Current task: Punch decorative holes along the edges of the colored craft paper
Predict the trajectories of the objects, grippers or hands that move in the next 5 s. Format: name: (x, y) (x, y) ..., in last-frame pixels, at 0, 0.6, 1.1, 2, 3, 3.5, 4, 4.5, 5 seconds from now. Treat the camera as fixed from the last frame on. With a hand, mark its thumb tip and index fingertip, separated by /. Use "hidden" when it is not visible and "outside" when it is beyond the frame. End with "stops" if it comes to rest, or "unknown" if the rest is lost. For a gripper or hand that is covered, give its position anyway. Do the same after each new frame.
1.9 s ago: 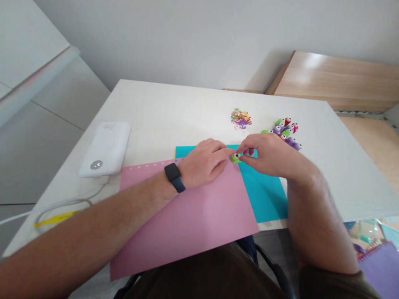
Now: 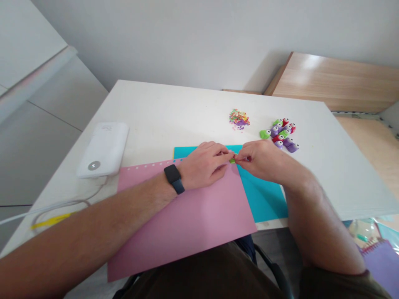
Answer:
left hand: (226, 166)/(235, 159) (225, 168)/(235, 161) (224, 163)/(233, 151) (224, 162)/(231, 151) (223, 163)/(231, 152) (223, 163)/(233, 152) (224, 163)/(235, 156) stops
right hand: (240, 160)/(238, 168) (240, 160)/(238, 168) (238, 161)/(235, 155) (241, 158)/(239, 153) (237, 158)/(234, 154) (237, 158)/(233, 152) (240, 155)/(235, 157) (239, 157)/(237, 164) (240, 158)/(240, 166)

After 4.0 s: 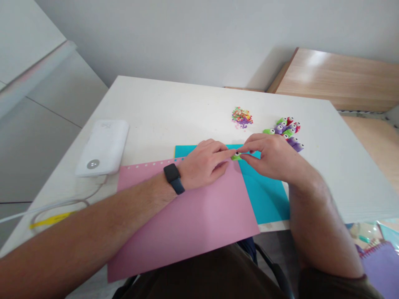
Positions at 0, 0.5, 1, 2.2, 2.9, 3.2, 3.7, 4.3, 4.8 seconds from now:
green craft punch: (236, 156) (235, 157) (236, 158) (236, 155) (242, 152) (243, 152) (242, 154) (242, 161) (243, 136)
left hand: (227, 163)/(237, 155) (228, 163)/(237, 156) (228, 164)/(238, 156) (226, 164)/(234, 149) (227, 163)/(233, 149) (226, 162)/(231, 149) (227, 157)/(227, 157) (223, 158)/(224, 159) (223, 157)/(224, 159)
right hand: (244, 155)/(237, 157) (242, 157)/(240, 163) (244, 158)/(243, 166) (240, 156)/(234, 152) (244, 153)/(241, 149) (244, 153)/(242, 150) (246, 155)/(242, 151) (246, 163)/(242, 159) (245, 137)/(244, 133)

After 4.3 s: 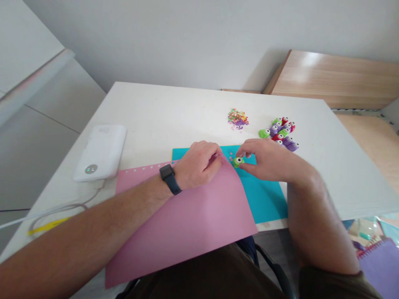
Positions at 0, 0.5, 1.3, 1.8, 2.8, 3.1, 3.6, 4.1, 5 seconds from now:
green craft punch: (238, 162) (239, 137) (241, 135) (238, 145) (235, 154) (235, 155) (235, 155) (234, 154) (255, 134)
left hand: (219, 159)/(221, 160) (219, 158)/(220, 160) (223, 157)/(221, 159) (220, 153)/(223, 151) (213, 148)/(219, 145) (214, 149)/(220, 145) stops
right hand: (242, 163)/(238, 159) (241, 138)/(240, 134) (242, 138)/(242, 134) (241, 148)/(239, 143) (240, 156)/(235, 153) (240, 157)/(234, 154) (239, 156)/(234, 153) (238, 156)/(233, 153) (255, 136)/(255, 134)

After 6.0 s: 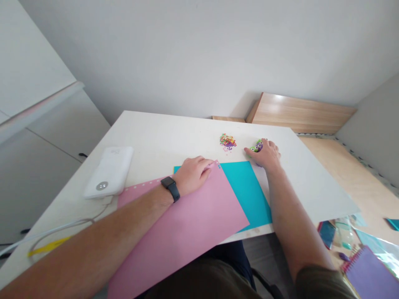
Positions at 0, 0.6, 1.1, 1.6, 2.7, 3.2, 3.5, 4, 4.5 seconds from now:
bunch of colorful craft punches: (260, 147) (262, 149) (260, 144) (256, 140) (242, 133) (237, 131) (230, 130) (219, 129) (203, 129)
right hand: (246, 148)/(261, 141) (253, 155)/(268, 138) (250, 147)/(264, 134) (249, 141)/(260, 131) (236, 134)/(242, 125) (231, 132)/(235, 124) (226, 131)/(229, 123) (215, 131)/(216, 122) (199, 132)/(199, 122)

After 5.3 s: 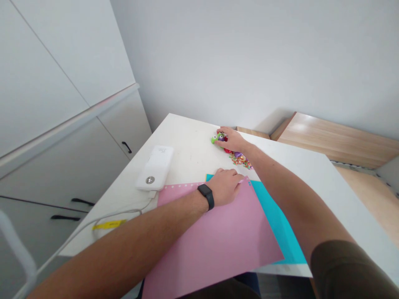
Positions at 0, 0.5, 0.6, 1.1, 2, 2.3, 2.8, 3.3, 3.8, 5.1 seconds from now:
purple craft punch: hidden hidden hidden hidden hidden hidden hidden (236, 146) (226, 144) (226, 145)
right hand: (216, 142)/(217, 132) (226, 146)/(227, 134) (227, 151)/(227, 139) (218, 149)/(220, 144) (230, 144)/(234, 139) (224, 143)/(226, 138) (233, 153)/(237, 146) (235, 150)/(235, 144) (226, 145)/(225, 141) (234, 146)/(233, 139)

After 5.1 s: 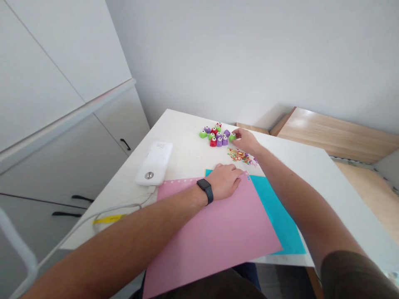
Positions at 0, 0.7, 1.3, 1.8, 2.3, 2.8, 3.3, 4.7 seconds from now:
pile of paper confetti: (242, 156) (242, 156) (242, 156) (242, 156) (261, 158) (255, 159) (267, 159) (274, 160)
purple craft punch: hidden (252, 145) (239, 139) (235, 142) stops
right hand: (233, 141)/(232, 134) (246, 149)/(247, 145) (233, 144)/(236, 135) (237, 143)/(236, 137) (229, 159)/(223, 151) (246, 164)/(240, 154) (239, 159)/(233, 151) (249, 170)/(243, 159)

